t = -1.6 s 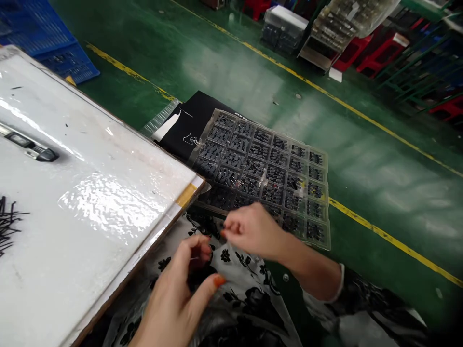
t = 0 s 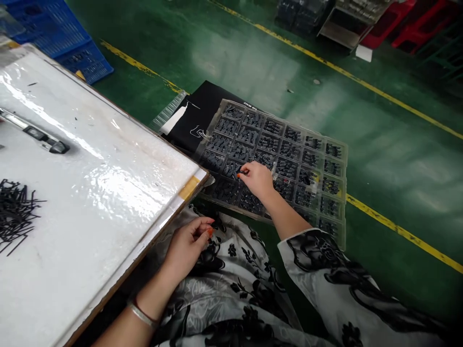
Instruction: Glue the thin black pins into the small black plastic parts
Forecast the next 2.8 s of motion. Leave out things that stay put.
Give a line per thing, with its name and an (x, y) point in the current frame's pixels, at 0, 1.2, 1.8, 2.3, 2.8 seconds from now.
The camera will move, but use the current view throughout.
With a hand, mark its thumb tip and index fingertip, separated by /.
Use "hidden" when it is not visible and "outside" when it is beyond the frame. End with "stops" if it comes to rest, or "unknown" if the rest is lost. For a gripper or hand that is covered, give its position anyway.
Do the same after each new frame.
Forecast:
right hand: (241, 174)/(241, 172) (217, 193)/(214, 195) (222, 188)/(217, 186) (212, 185)/(207, 179) (216, 178)/(212, 171)

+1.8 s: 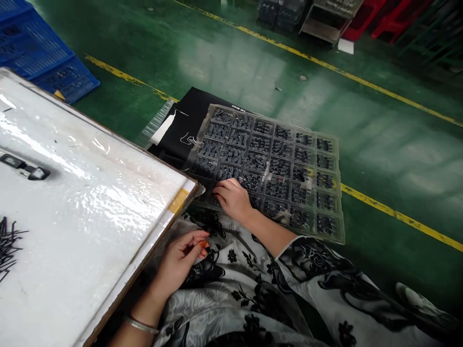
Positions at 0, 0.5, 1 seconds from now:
right hand: (217, 194)/(212, 193) (207, 192)/(202, 186) (210, 185)/(205, 178)

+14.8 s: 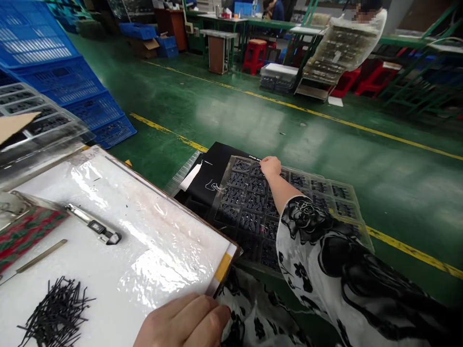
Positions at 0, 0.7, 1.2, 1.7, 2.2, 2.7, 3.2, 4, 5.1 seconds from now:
small black plastic part with pin: hidden hidden (269, 171) (268, 190) (275, 186) (266, 179) (257, 211) (248, 225) (256, 219)
right hand: (260, 162)/(263, 161) (260, 163)/(262, 162) (268, 163)/(268, 164) (267, 182)/(267, 183) (272, 181)/(273, 180) (266, 174)/(266, 174) (259, 212)/(258, 209) (255, 225)/(248, 227) (263, 220)/(255, 220)

